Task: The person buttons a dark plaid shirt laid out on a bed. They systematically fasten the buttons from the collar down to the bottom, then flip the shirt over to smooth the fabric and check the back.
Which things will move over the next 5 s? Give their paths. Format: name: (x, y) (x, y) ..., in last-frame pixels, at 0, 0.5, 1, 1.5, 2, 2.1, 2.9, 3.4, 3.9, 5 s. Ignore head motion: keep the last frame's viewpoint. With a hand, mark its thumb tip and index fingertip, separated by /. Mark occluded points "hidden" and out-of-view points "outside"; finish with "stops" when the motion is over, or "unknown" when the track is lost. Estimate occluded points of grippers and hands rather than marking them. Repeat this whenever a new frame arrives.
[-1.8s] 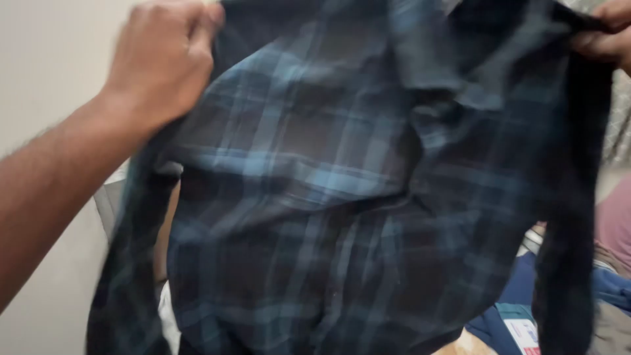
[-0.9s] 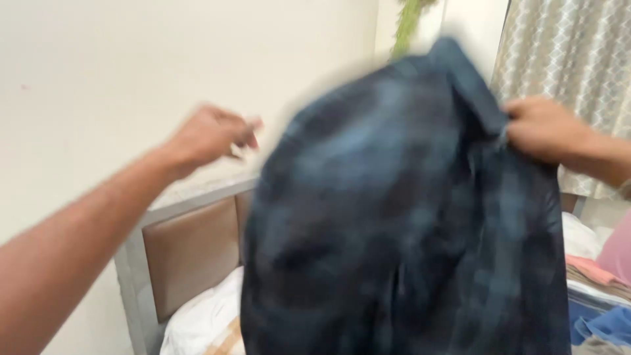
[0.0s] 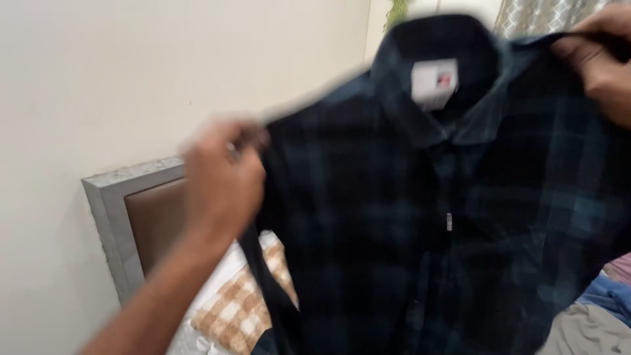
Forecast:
dark blue plaid shirt: (419, 306) (395, 297) (378, 291) (358, 310) (351, 322) (351, 322) (356, 332) (359, 327) stops

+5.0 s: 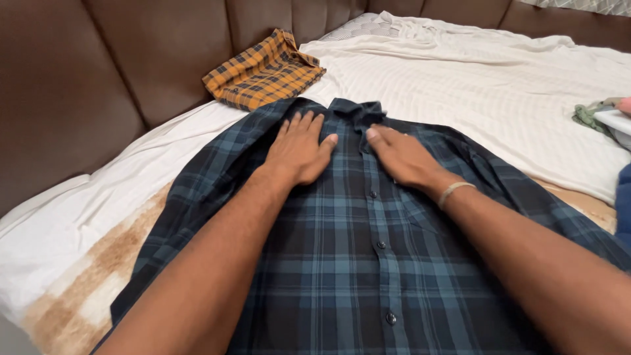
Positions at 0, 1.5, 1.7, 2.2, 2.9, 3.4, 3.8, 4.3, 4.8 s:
left hand: (330, 138)/(311, 114) (283, 135)/(255, 104) (320, 159)/(311, 120) (306, 190)/(278, 158) outside/(127, 323) outside/(240, 332) outside outside outside
right hand: (376, 131)/(379, 128) (379, 138)/(380, 135) (382, 139)/(385, 135) (439, 218)/(444, 186) (512, 354)/(528, 298) outside/(517, 334) outside outside outside

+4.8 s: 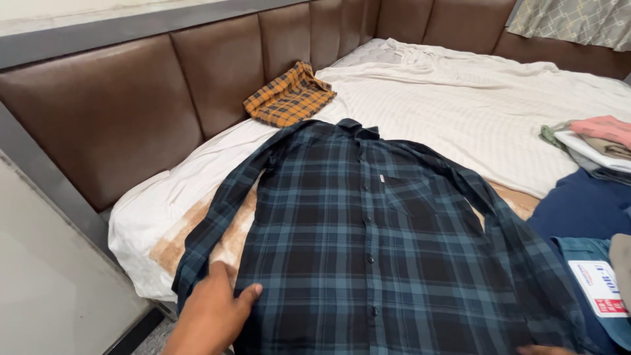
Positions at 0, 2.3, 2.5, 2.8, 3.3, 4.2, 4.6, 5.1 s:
left hand: (258, 286)/(228, 279) (251, 320)/(226, 282) (298, 265)/(272, 236) (300, 253)/(270, 233) unknown
right hand: outside/(497, 346) (446, 309)/(455, 272) (303, 303)/(302, 268) (278, 222)/(283, 195) (290, 125)/(300, 111) (392, 287)/(389, 252) (421, 244)/(427, 215) (385, 174)/(388, 162)

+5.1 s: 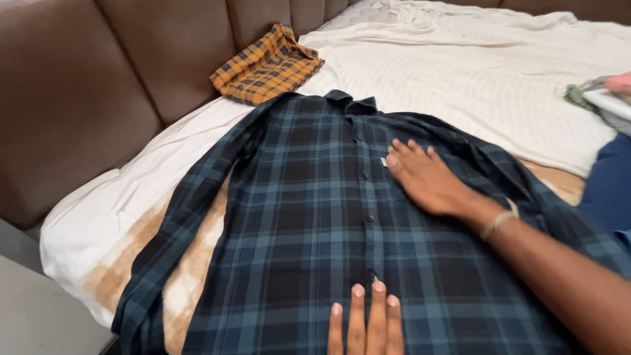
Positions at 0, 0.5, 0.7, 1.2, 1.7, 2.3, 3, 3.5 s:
left hand: (402, 315)/(387, 295) (399, 303)/(393, 300) (428, 337)/(397, 301) outside/(399, 314) outside/(400, 311) outside/(391, 305) (434, 342)/(423, 322) (431, 352)/(427, 331)
right hand: (392, 165)/(394, 148) (392, 125)/(395, 122) (433, 196)/(441, 167) outside/(423, 301) (462, 330)/(471, 266) (481, 293)/(501, 244) (482, 339)/(475, 298) outside/(499, 344)

